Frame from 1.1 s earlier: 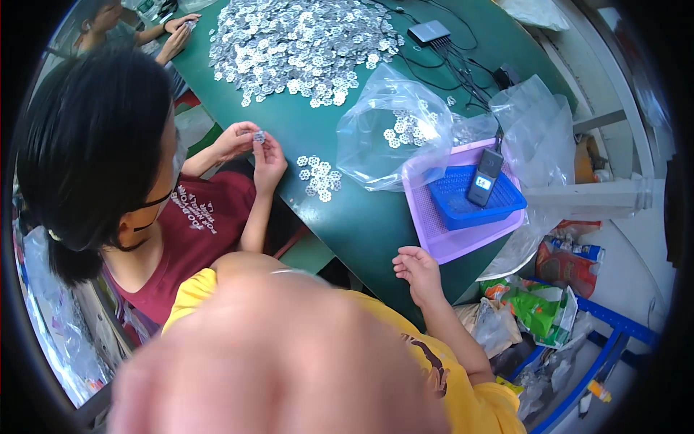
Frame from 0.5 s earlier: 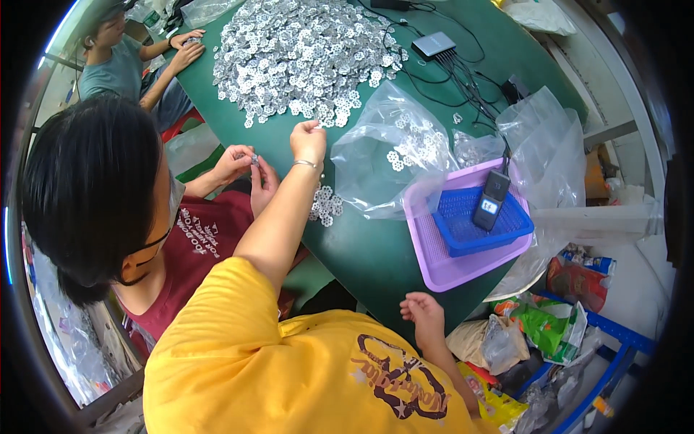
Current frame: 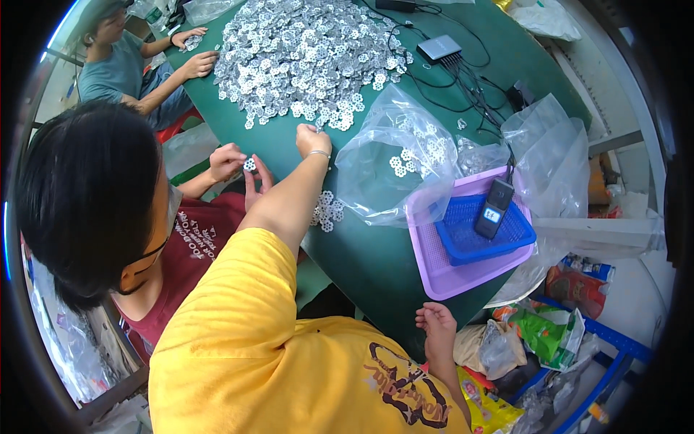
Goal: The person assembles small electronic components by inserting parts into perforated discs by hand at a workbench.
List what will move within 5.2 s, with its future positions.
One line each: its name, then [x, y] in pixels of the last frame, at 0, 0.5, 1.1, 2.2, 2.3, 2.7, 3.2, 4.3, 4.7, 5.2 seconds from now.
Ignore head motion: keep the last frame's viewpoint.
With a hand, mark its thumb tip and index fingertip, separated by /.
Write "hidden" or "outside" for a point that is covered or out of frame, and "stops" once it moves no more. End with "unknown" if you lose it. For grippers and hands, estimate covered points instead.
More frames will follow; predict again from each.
small silver perforated disc: [319, 128] [351, 193] [391, 261] [392, 279] [390, 279] [389, 277] [389, 282] [389, 280] [393, 280] [342, 230]
left hand: [323, 133]/[312, 129] [347, 199]/[341, 184] unknown
right hand: [428, 310]/[426, 305] [416, 278]/[412, 270] [403, 267]/[399, 252] [406, 283]/[404, 276] [405, 284]/[402, 277] [403, 285]/[401, 275] [395, 284]/[398, 277] [403, 288]/[401, 285] [405, 286]/[408, 273] [403, 285]/[405, 278]

